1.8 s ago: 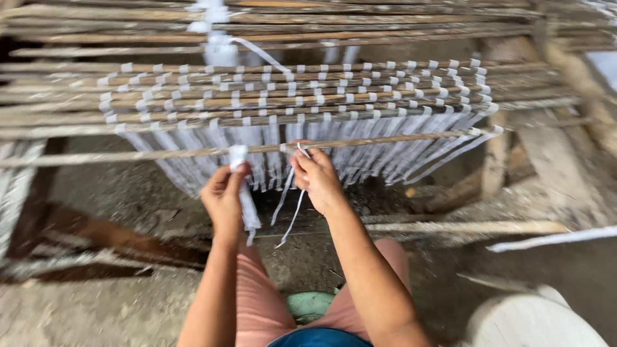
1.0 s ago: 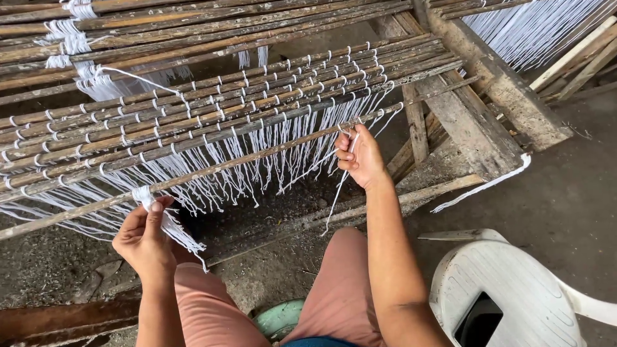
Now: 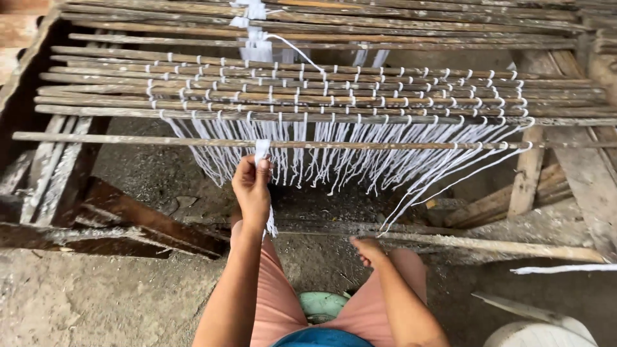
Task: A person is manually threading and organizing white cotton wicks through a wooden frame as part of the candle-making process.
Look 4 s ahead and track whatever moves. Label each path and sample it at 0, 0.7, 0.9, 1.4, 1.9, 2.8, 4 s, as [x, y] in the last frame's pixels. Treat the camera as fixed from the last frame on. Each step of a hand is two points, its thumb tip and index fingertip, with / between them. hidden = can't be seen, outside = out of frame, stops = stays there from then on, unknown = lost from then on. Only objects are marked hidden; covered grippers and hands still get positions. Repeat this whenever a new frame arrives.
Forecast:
right hand: [350, 236]/[354, 245] [279, 156]/[278, 155] [264, 155]/[268, 157] [291, 151]/[285, 156] [396, 155]/[377, 161] [385, 162]/[377, 161] [416, 153]/[392, 166]

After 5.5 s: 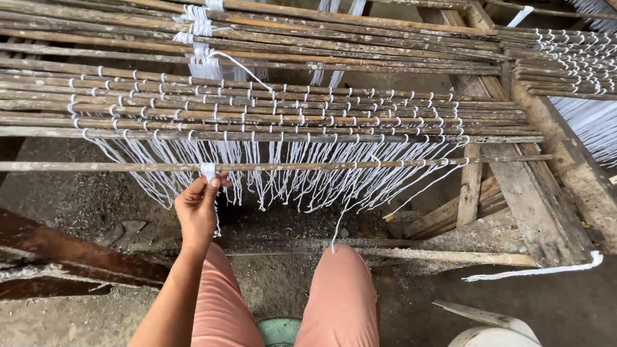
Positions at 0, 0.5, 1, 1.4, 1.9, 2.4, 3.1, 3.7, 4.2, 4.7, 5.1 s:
bundle of white wicks: [212, 193] [211, 197] [214, 199] [217, 203] [213, 202] [210, 201] [199, 208] [201, 205] [194, 198] [193, 196] [194, 208]
left hand: [217, 179]/[226, 185] [216, 179]/[226, 185] [214, 183]/[223, 187] [212, 190]/[222, 190] [209, 186]/[217, 193] [205, 190]/[214, 190] [188, 182]/[194, 187] [191, 183]/[194, 186] [185, 187]/[195, 187] stops

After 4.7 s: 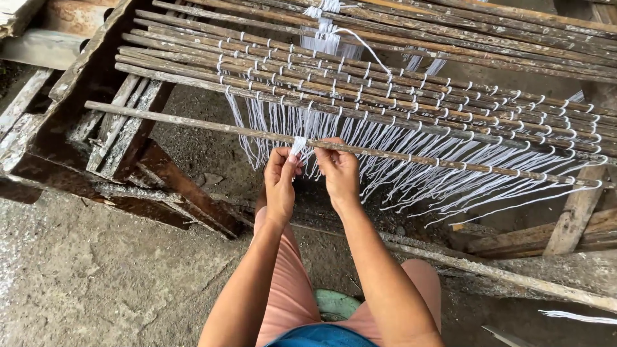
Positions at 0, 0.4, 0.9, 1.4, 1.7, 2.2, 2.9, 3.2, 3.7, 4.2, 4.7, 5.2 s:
bundle of white wicks: [295, 162] [296, 173] [291, 172] [291, 172] [290, 172] [291, 168] [285, 168] [273, 164] [273, 163] [253, 165] [248, 160] [247, 161]
left hand: [292, 156]/[297, 156] [291, 153]/[297, 154] [288, 154]/[293, 152] [286, 155]/[291, 152] [285, 155]/[292, 155] [287, 154]/[292, 152] [277, 153]/[284, 152] [266, 153]/[273, 152] [270, 158]/[278, 158] [235, 138]/[243, 139] [246, 146]/[253, 150] [246, 151]/[253, 153]
right hand: [317, 148]/[317, 148] [328, 151]/[329, 152] [298, 151]/[301, 149] [334, 153]/[322, 157] [369, 156]/[353, 163] [330, 202]/[324, 211] [301, 156]/[303, 151] [307, 161]/[308, 151] [283, 153]/[285, 146] [304, 152]/[300, 150] [330, 146]/[303, 158] [309, 176]/[294, 187]

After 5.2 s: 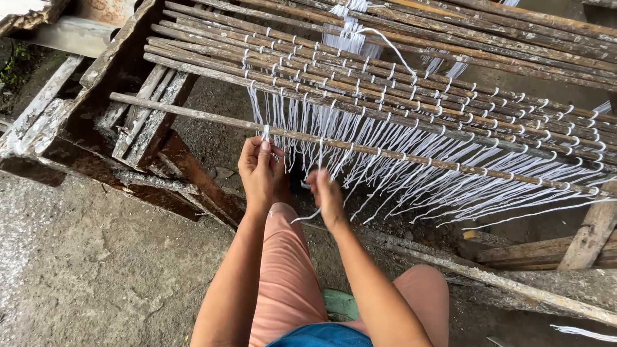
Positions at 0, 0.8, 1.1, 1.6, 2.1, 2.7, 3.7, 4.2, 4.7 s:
wooden rod: [384, 152] [384, 152] [384, 152] [384, 152] [384, 152] [384, 152] [384, 152] [384, 152] [404, 145]
bundle of white wicks: [266, 152] [267, 149] [266, 148] [254, 157] [253, 158] [234, 144] [235, 138] hidden hidden
left hand: [266, 143]/[272, 145] [264, 155]/[268, 155] [260, 152]/[263, 153] [242, 139]/[246, 141] [245, 142]/[250, 141] [237, 141]/[243, 140] [232, 141]/[238, 144] [212, 127]/[205, 117] [204, 88]/[199, 85]
right hand: [324, 171]/[308, 182] [267, 146]/[267, 139] [268, 146]/[270, 139] [290, 146]/[283, 145] [287, 175]/[279, 185] [319, 201]/[322, 198] [275, 152]/[263, 155] [337, 251]/[326, 235] outside

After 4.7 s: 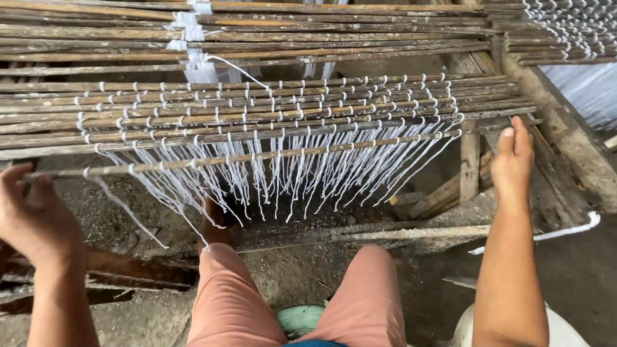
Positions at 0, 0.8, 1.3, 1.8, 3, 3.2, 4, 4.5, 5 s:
wooden rod: [280, 153] [276, 141] stops
wooden rod: hidden [260, 57] hidden hidden [302, 157] [303, 157] [272, 160] stops
bundle of white wicks: hidden [203, 71] [197, 13] [173, 155] [264, 210] [266, 208] [253, 207] [255, 204] [249, 189]
left hand: [40, 167]/[30, 167] [53, 216]/[27, 198] outside outside [254, 165]/[273, 169] [252, 169]/[266, 171] [249, 182]/[254, 181] stops
right hand: [511, 132]/[517, 118] [299, 69]/[296, 62] outside unknown

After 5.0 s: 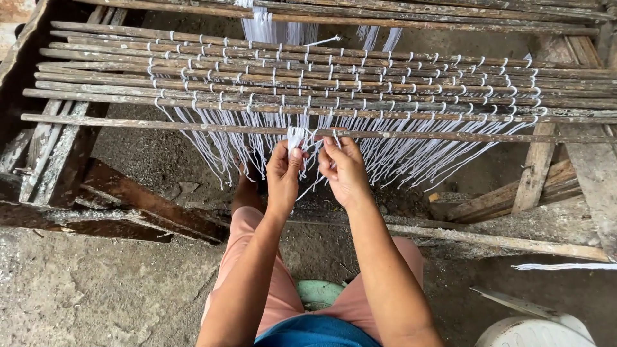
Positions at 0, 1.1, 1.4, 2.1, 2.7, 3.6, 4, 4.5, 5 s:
bundle of white wicks: [296, 156] [288, 166] [286, 167] [300, 170] [288, 179] [289, 168] [290, 168] [290, 168] [286, 179]
left hand: [297, 147]/[304, 150] [291, 150]/[294, 152] [288, 152]/[290, 154] [304, 154]/[310, 152] [295, 154]/[304, 158] [295, 154]/[301, 158] [296, 155]/[302, 160] [290, 149]/[298, 154] [282, 154]/[290, 153]
right hand: [325, 141]/[324, 135] [508, 146]/[496, 151] [527, 143]/[507, 150] [339, 202]/[338, 205] [314, 148]/[312, 144] [463, 146]/[447, 151] [478, 143]/[454, 150] [370, 203]/[370, 213] [290, 152]/[290, 148]

